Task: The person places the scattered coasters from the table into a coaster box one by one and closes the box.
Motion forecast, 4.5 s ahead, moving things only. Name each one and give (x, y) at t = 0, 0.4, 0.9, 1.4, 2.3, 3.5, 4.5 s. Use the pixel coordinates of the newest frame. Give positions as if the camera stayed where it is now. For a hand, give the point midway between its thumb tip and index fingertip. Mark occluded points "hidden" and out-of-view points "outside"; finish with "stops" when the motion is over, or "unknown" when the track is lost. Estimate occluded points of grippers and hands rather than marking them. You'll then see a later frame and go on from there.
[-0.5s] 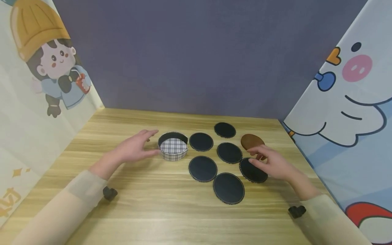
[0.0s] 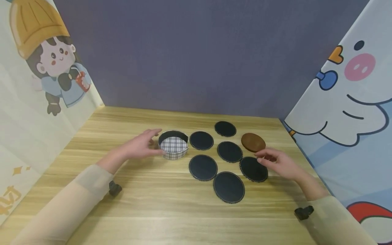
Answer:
black round coaster: (254, 169) (254, 169) (254, 169) (254, 169) (256, 170) (257, 170) (245, 158)
right hand: (260, 160) (264, 162) (263, 167) (257, 169) (258, 171) (259, 171) (246, 158)

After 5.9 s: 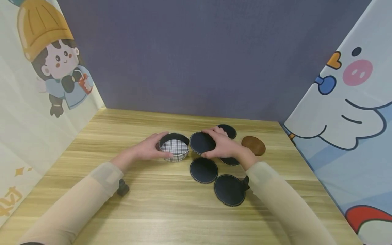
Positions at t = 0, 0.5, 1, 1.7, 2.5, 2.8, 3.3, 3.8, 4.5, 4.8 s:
black round coaster: (203, 144) (188, 141) (178, 142) (173, 144) (175, 148) stops
black round coaster: (230, 190) (230, 190) (230, 190) (230, 190) (230, 190) (230, 190) (230, 190) (231, 192) (234, 191) (238, 194)
right hand: (203, 143) (189, 140) (179, 142) (175, 143) (194, 144) (210, 153) (225, 172) (232, 188) (237, 191) (242, 191)

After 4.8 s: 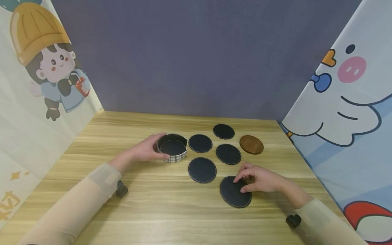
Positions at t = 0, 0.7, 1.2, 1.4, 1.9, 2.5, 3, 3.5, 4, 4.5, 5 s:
black round coaster: (236, 192) (236, 192) (236, 192) (237, 191) (237, 189) (231, 174) (217, 164) (204, 155) (195, 146) (184, 141) (174, 143)
right hand: (240, 189) (237, 192) (237, 194) (237, 193) (237, 190) (231, 175) (218, 165) (204, 155) (195, 145) (184, 141) (174, 142)

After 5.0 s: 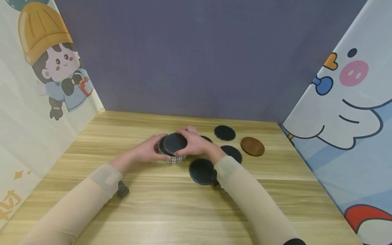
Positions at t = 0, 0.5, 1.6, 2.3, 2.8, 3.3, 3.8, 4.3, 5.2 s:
black round coaster: (232, 154) (232, 154) (232, 154) (231, 155) (232, 156) (234, 161) (237, 168) stops
right hand: (176, 143) (173, 144) (198, 151) (227, 152) (231, 159) (234, 165) (237, 173) (239, 171) (235, 168)

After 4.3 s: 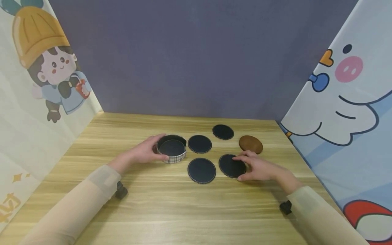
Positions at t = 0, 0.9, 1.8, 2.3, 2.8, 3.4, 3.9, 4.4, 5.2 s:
black round coaster: (233, 166) (232, 166) (232, 166) (227, 158) (214, 149) (193, 145) (180, 145) (175, 144) (170, 145)
right hand: (237, 170) (233, 166) (232, 167) (228, 157) (215, 148) (193, 145) (180, 144) (175, 143) (170, 144)

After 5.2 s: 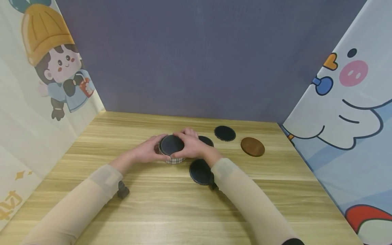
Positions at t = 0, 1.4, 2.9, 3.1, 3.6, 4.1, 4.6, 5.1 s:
black round coaster: (202, 172) (202, 172) (212, 175) stops
right hand: (173, 144) (195, 153) (216, 175) (217, 175) (217, 173) (215, 176) stops

